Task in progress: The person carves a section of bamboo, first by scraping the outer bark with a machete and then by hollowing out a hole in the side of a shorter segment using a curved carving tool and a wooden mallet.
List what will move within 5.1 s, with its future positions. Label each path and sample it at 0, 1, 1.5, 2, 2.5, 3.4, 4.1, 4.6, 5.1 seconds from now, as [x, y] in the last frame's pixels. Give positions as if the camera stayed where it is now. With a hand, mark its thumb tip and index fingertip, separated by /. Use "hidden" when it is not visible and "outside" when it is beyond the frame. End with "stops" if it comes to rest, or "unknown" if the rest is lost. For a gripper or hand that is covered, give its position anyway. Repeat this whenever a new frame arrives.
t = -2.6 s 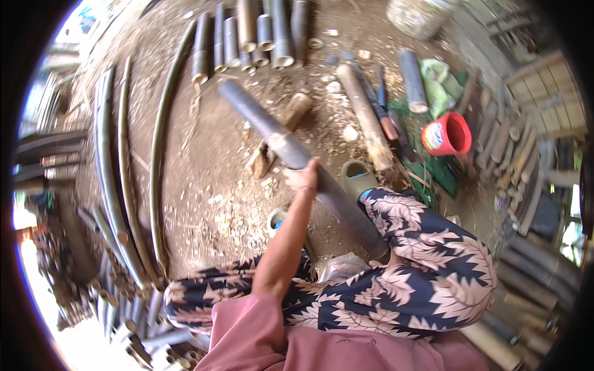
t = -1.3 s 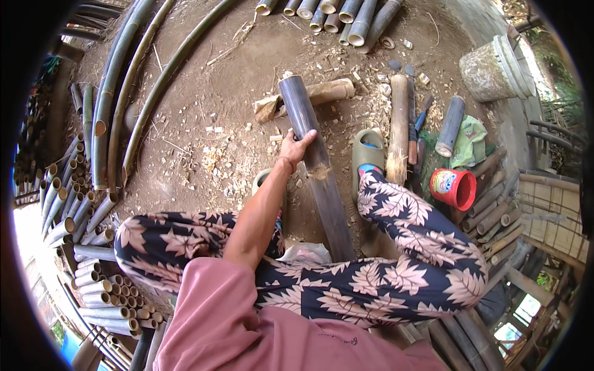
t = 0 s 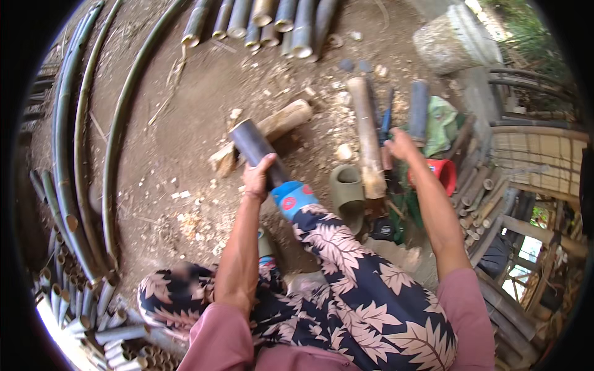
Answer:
dark bamboo tube workpiece: [266, 165] [255, 160] [260, 166] [249, 161] [255, 169] [254, 166] [257, 170] [259, 168] [250, 147]
machete with wooden handle: [378, 125] [344, 47] [291, 118] [364, 82] [449, 190] [331, 89] [332, 82] stops
grey-green bamboo tube: [304, 26] [304, 26] [304, 26] [304, 26] [304, 26] [304, 26] [303, 15] [296, 29] [235, 59]
left hand: [268, 157]/[261, 153] [228, 160]/[249, 135] [230, 160]/[253, 135] [218, 147]/[215, 118] [249, 131]/[245, 132] [241, 127]/[236, 133] [243, 128]/[239, 133] [243, 124]/[237, 128] [238, 105]/[231, 66]
right hand: [380, 141]/[385, 132] [368, 76]/[361, 71] [310, 112]/[309, 104] [389, 88]/[392, 83] [458, 202]/[456, 199] [325, 106]/[346, 87] [317, 42]/[292, 50] [303, 104]/[302, 89] [302, 138]/[306, 96]

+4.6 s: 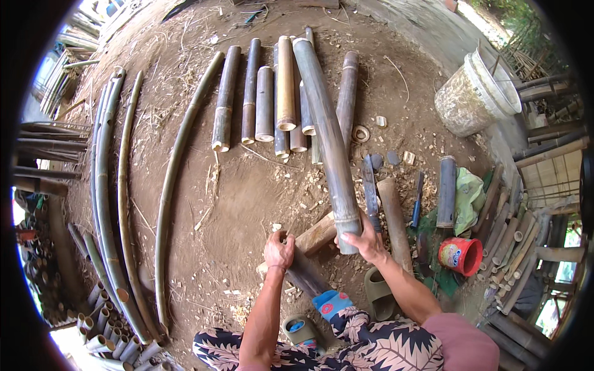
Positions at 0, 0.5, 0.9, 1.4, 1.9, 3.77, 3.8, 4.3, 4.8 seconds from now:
machete with wooden handle: [370, 193] [370, 193] [370, 193] [370, 193] [370, 195] [356, 263] stops
grey-green bamboo tube: [330, 144] [277, 179] [319, 142] [273, 202] [244, 215] [319, 121] stops
purplish-brown bamboo tube: [347, 100] [347, 100] [347, 100] [347, 100] [347, 100] [284, 190] [278, 191] [235, 228] [216, 238]
left hand: [291, 235]/[286, 235] [286, 230]/[276, 202] [270, 239]/[249, 230] [267, 229]/[264, 190] [271, 255]/[243, 230] [261, 212]/[241, 167] [257, 220]/[240, 174] [167, 239]/[208, 209] [251, 277]/[237, 261]
right hand: [344, 235]/[343, 212] [344, 260]/[347, 219] [336, 223]/[341, 193] [375, 246]/[357, 203] [359, 234]/[369, 215] [414, 239]/[368, 227] [424, 222]/[369, 217] [289, 323]/[275, 305] [346, 252]/[354, 232]

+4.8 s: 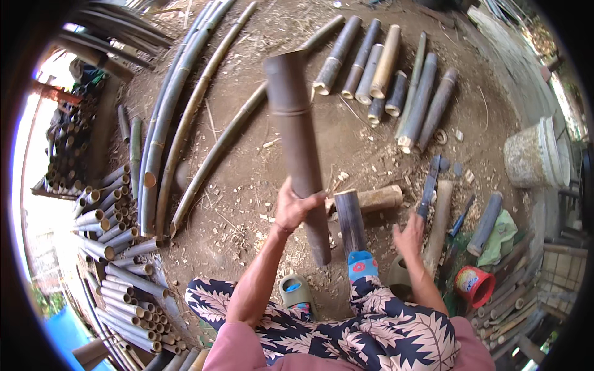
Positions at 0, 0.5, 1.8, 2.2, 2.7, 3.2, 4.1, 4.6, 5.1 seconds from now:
machete with wooden handle: [429, 192] [429, 189] [429, 186] [444, 177] [444, 183] [399, 206] [396, 164] [326, 159] [329, 180]
purplish-brown bamboo tube: [299, 153] [318, 210] [279, 223] [329, 223] [320, 229] [326, 235] [270, 165] stops
wooden log mallet: [437, 227] [437, 227] [437, 227] [437, 227] [437, 227] [437, 227] [437, 227] [472, 221] [495, 207]
left hand: [325, 194]/[314, 177] [266, 303]/[252, 223] [271, 276]/[249, 210] [305, 332]/[268, 252] [297, 330]/[261, 250] [313, 333]/[278, 248] [360, 189]/[356, 194] [302, 192]/[298, 191] [306, 202]/[291, 203]
right hand: [395, 227]/[410, 212] [424, 225]/[440, 206] [420, 229]/[437, 209] [442, 222]/[445, 214] [450, 222]/[446, 217] [415, 226]/[418, 222] [391, 207]/[415, 188] [476, 239]/[463, 227] [495, 229]/[488, 204]

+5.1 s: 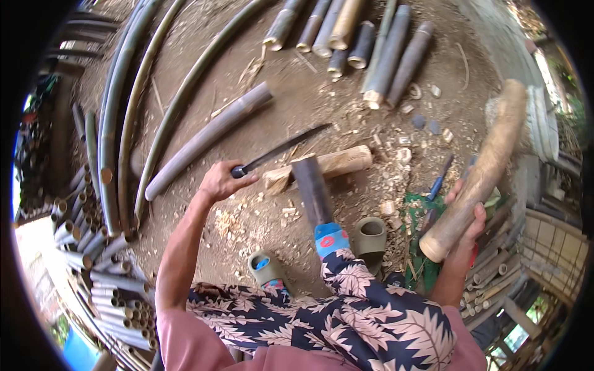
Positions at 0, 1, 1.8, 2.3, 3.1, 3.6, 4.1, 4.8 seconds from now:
machete with wooden handle: [267, 155] [266, 180] [266, 183] [266, 161] [279, 217] [278, 213] [274, 211] [274, 208]
wooden log mallet: [480, 174] [330, 147] [349, 128] [403, 137] [390, 160] [339, 254] [356, 210] [351, 231]
left hand: [256, 176]/[241, 178] [252, 191]/[236, 195] [252, 192]/[239, 193] [251, 166]/[225, 166] [257, 232]/[250, 224] [253, 224]/[248, 222] [252, 223]/[246, 220] [249, 219]/[243, 217]
right hand: [480, 201]/[470, 168] [363, 175]/[363, 123] [367, 161]/[374, 119] [397, 168]/[411, 122] [387, 191]/[400, 139] [369, 219]/[352, 203] [384, 215]/[366, 194] [382, 234]/[365, 213]

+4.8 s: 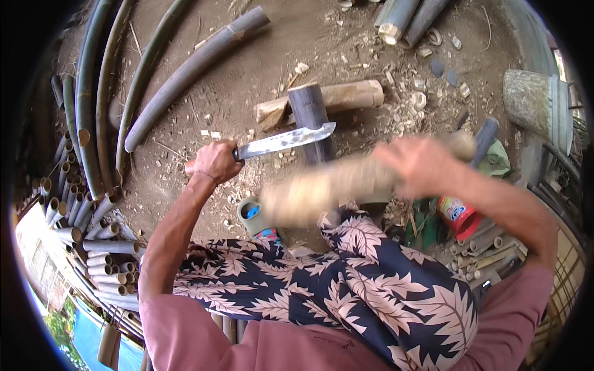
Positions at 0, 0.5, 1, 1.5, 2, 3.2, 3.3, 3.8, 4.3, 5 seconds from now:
machete with wooden handle: [267, 146] [270, 141] [268, 143] [258, 107] [258, 110] [267, 157] [267, 148] [263, 141] [246, 84] [253, 122]
wooden log mallet: [362, 179] [365, 199] [367, 165] [421, 118] [371, 78] [402, 70] [376, 72] [343, 157] [346, 163] [347, 116]
left hand: [238, 158]/[231, 157] [240, 154]/[234, 152] [248, 161]/[235, 155] [240, 122]/[216, 134] [238, 122]/[213, 130] [243, 165]/[233, 156] [245, 164]/[235, 155] [239, 154]/[231, 148] [233, 108]/[224, 132] [241, 135]/[221, 142]
right hand: [394, 187]/[379, 159] [387, 183]/[372, 164] [404, 175]/[397, 142] [429, 185]/[439, 137] [374, 137]/[390, 78] [391, 103]/[411, 45] [382, 120]/[394, 60] [372, 148]/[355, 132] [390, 184]/[378, 136] [382, 147]/[377, 94]

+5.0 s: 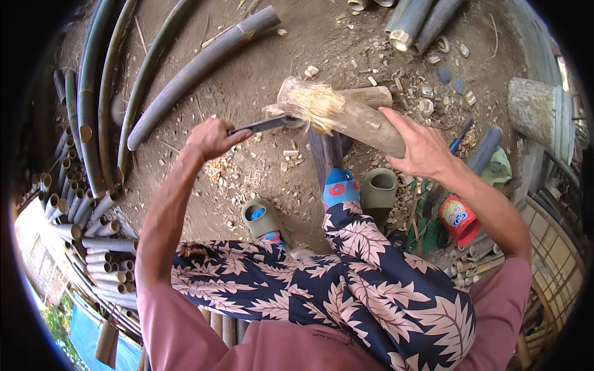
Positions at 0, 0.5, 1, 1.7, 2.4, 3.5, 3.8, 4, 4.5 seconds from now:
machete with wooden handle: [262, 125] [180, 99] [192, 110] [198, 85] stops
wooden log mallet: [357, 122] [431, 97] stops
dark-handled curved carving knife: hidden [439, 199] [482, 231] [482, 270] [383, 125] [356, 82] [353, 132] [310, 178] [307, 175]
left hand: [249, 138]/[228, 144] [196, 117]/[183, 118] [195, 119]/[173, 119] [224, 134]/[216, 122] [352, 130]/[384, 129] [314, 119]/[340, 119] [371, 203]/[356, 171] [314, 203]/[301, 194] [326, 107]/[319, 107]
right hand: [391, 154]/[388, 102] [432, 143]/[451, 138] [475, 234]/[486, 230] [488, 260]/[485, 256] [383, 142]/[378, 125] [341, 124]/[344, 117] [349, 148]/[353, 154] [304, 160]/[309, 174] [340, 117]/[321, 115]

